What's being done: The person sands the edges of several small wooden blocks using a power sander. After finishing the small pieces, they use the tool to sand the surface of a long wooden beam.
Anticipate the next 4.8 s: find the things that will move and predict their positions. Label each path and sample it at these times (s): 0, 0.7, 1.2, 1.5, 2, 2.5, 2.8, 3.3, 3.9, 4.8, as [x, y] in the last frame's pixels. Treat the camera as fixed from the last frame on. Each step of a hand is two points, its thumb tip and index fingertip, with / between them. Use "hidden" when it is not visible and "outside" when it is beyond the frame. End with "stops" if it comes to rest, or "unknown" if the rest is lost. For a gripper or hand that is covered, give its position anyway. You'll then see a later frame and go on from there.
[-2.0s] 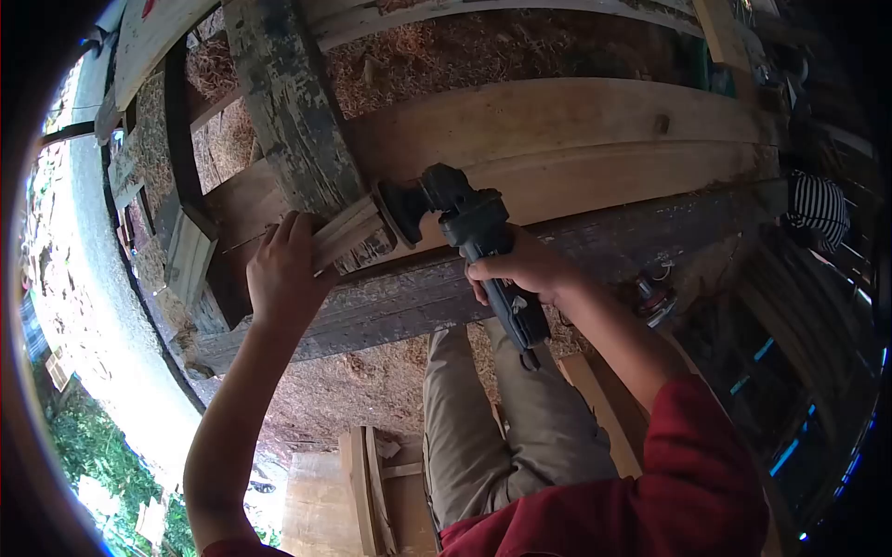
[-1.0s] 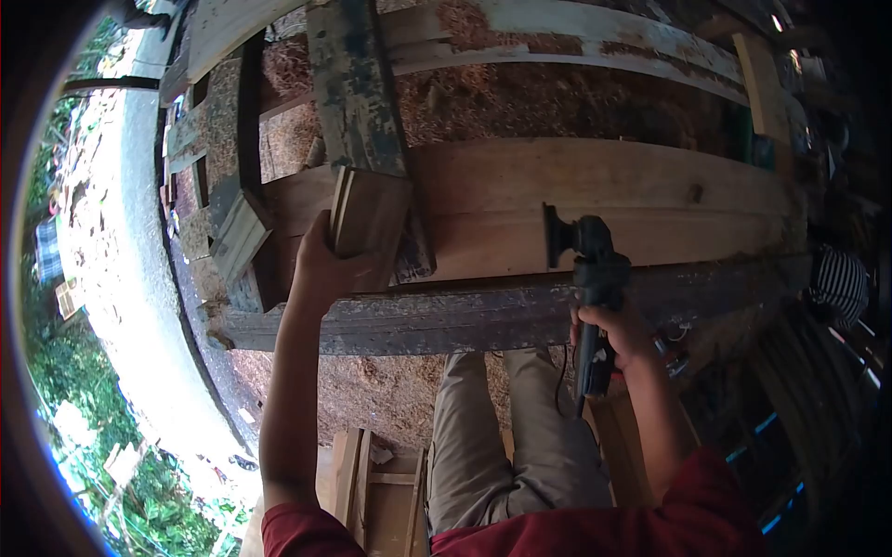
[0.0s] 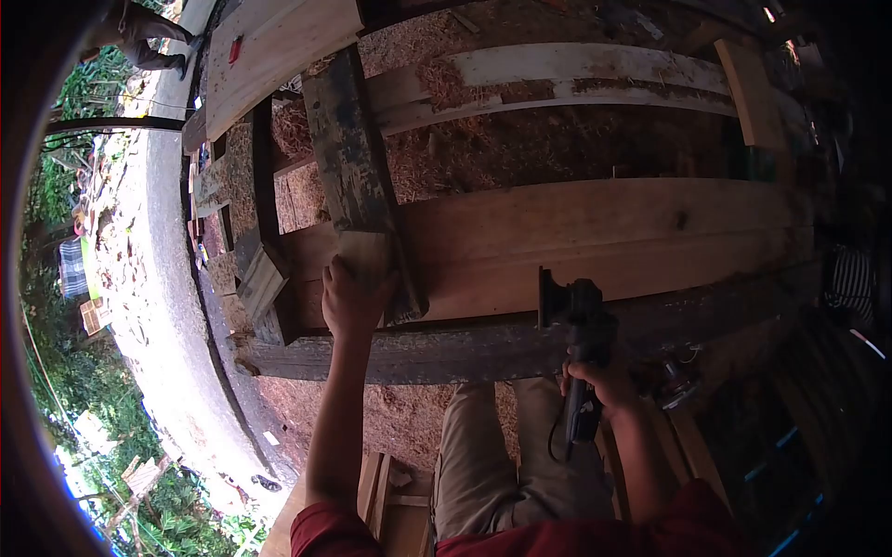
black power sander: [587, 334] [573, 333] [540, 342] [524, 345] [521, 361] [515, 374] [514, 378] [448, 369] [512, 365] [568, 371]
stack of small wooden blocks: [365, 259] [368, 274] [372, 271] [373, 269] [370, 276] [372, 277] [373, 287] [363, 276] [360, 268] [369, 279]
left hand: [393, 280]/[334, 254] [367, 324]/[364, 270] [367, 326]/[371, 282] [372, 326]/[369, 279] [379, 325]/[402, 252] [373, 324]/[397, 250] [383, 335]/[379, 252] [276, 306]/[243, 268] [371, 295]/[321, 264] [370, 336]/[374, 254]
right hand: [568, 370]/[571, 350] [561, 369]/[562, 350] [527, 379]/[530, 360] [511, 383]/[514, 363] [499, 392]/[505, 372] [491, 402]/[497, 384] [489, 406]/[496, 388] [433, 406]/[441, 381] [491, 395]/[499, 373] [545, 397]/[549, 379]

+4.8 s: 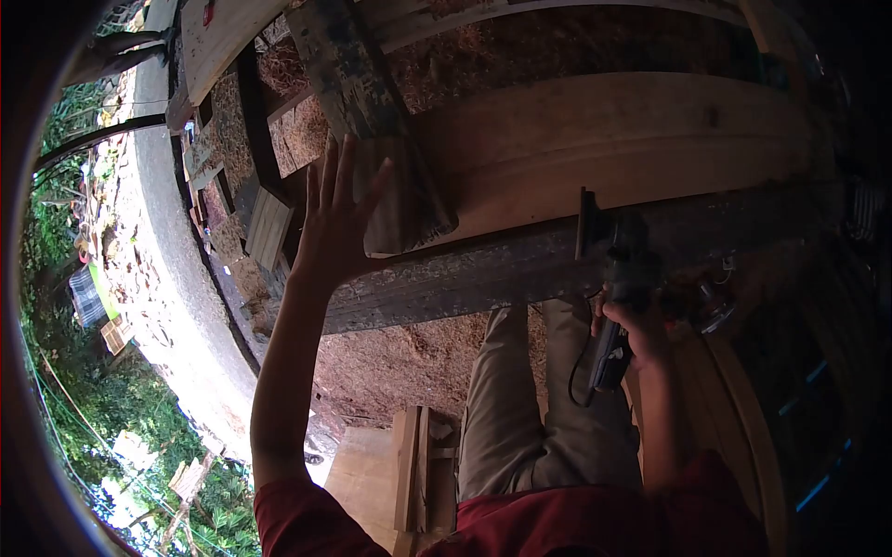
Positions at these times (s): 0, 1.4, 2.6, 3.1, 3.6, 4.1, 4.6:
black power sander: [627, 276] [585, 273] [620, 213] [561, 179] [537, 163] [530, 158] [536, 164]
stack of small wooden blocks: [386, 195] [386, 194] [405, 195] [407, 192] [416, 192] [421, 188] [420, 186]
left hand: [394, 261]/[390, 155] [405, 237]/[364, 137] [408, 218]/[372, 187] [408, 217]/[373, 188] [406, 217]/[377, 194] stops
right hand: [606, 307]/[606, 288] [564, 314]/[568, 291] [607, 254]/[600, 234] [559, 207]/[553, 205] [543, 195]/[537, 191] [538, 196]/[535, 191] [544, 210]/[540, 198]

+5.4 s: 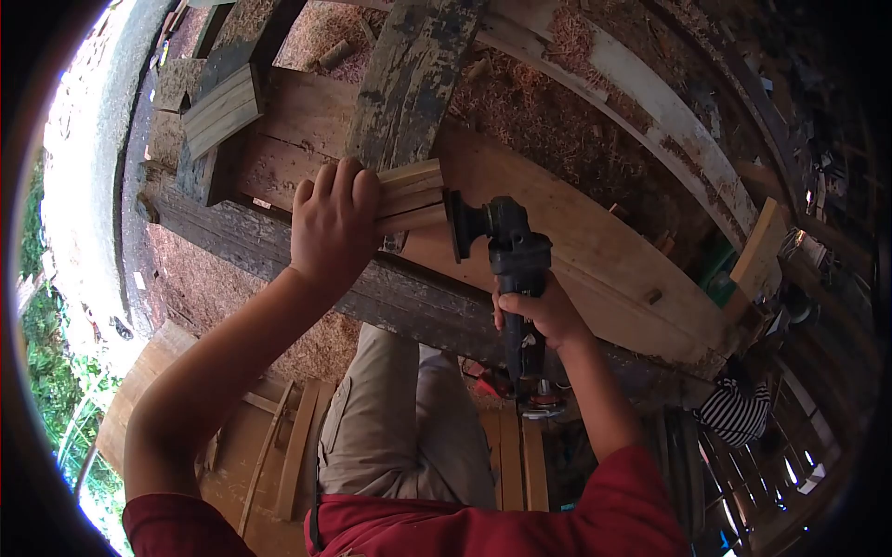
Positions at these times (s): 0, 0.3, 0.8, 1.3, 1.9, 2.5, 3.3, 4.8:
black power sander: [517, 262] [517, 258] [517, 253] [519, 249] [521, 260] [513, 243] [510, 247] [513, 257]
stack of small wooden blocks: [406, 198] [405, 201] [403, 209] [400, 212] [399, 216] [389, 222] stops
left hand: [380, 208]/[367, 189] [386, 214]/[365, 188] [411, 219]/[364, 189] [405, 220]/[363, 188] [411, 221]/[364, 186] stops
right hand: [500, 301]/[499, 286] [500, 298]/[499, 288] [503, 296]/[501, 284] [506, 292]/[503, 280] [511, 304]/[505, 285] [505, 281]/[501, 271] [501, 287]/[499, 272] [505, 299]/[499, 278]

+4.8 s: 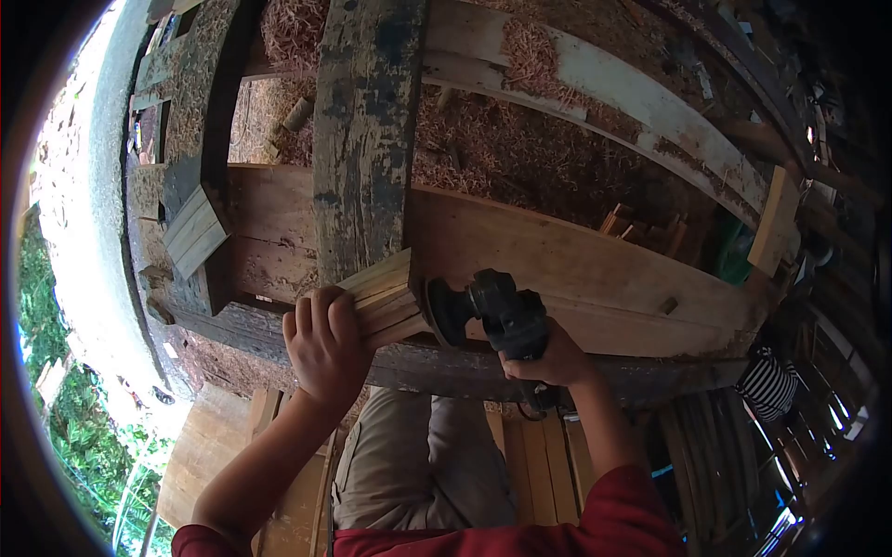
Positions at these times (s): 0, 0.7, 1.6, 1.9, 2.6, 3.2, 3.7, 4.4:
black power sander: [510, 323] [507, 309] [539, 322] [588, 380] [601, 427] [598, 423] [572, 404] [517, 345]
stack of small wooden blocks: [382, 302] [380, 297] [379, 282] [420, 298] [511, 299] [494, 307] stops
small flat wooden block: hidden hidden hidden hidden hidden [511, 352] [379, 266] [395, 275]
left hand: [399, 320]/[343, 298] [402, 320]/[345, 298] [376, 317]/[340, 297] [431, 366]/[382, 295] [530, 335]/[576, 308] [510, 344]/[517, 316] [330, 297]/[291, 259] [381, 226]/[347, 176]
right hand: [506, 368]/[500, 346] [503, 353]/[497, 334] [523, 362]/[527, 340] [563, 408]/[570, 390] [580, 444]/[584, 429] [575, 443]/[586, 423] [546, 431]/[553, 407] [509, 360]/[502, 356]

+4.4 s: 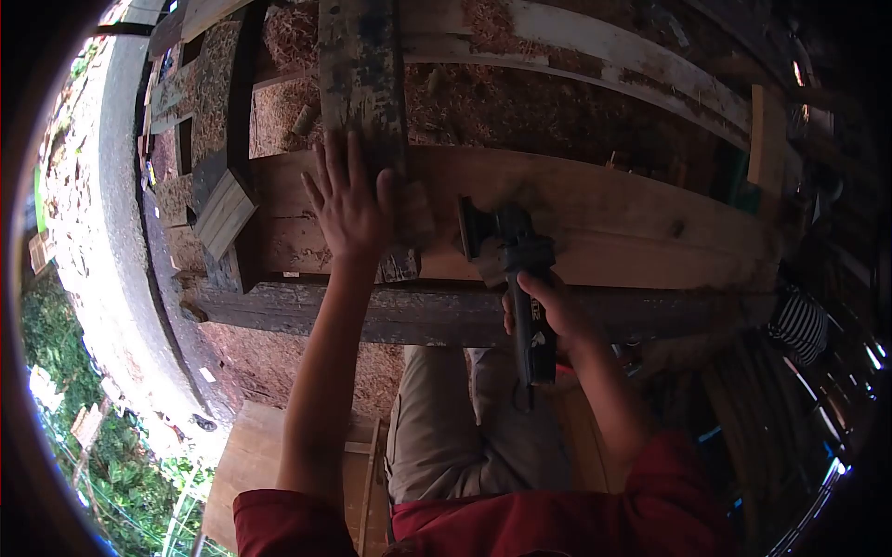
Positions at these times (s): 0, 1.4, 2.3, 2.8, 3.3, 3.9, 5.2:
black power sander: [524, 265] [508, 227] [509, 222] [515, 245] [508, 223] [508, 222] [512, 239]
right hand: [517, 277]/[513, 281] [497, 244]/[499, 241] [501, 246]/[503, 244] [506, 267]/[506, 265] [500, 251]/[501, 251] [502, 248]/[503, 250] [506, 265]/[509, 265]

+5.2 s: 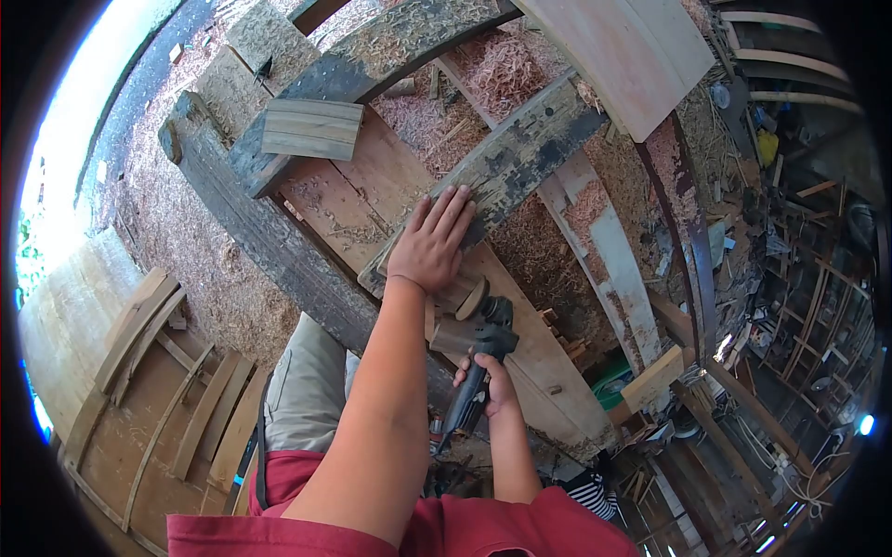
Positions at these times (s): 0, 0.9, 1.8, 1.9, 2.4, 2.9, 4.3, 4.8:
black power sander: [488, 343] [493, 337] [491, 338] [482, 349] [490, 337] [489, 337] [466, 402] [467, 428]
small flat wooden block: [454, 290] [456, 289] [457, 288] [455, 290] [460, 286] hidden [442, 266] [465, 354]
right hand: [476, 356]/[471, 352] [480, 349]/[475, 344] [476, 351]/[472, 345] [468, 362]/[464, 356] [475, 348]/[471, 342] [472, 350]/[470, 341] [449, 417]/[448, 404] [450, 437]/[449, 430]

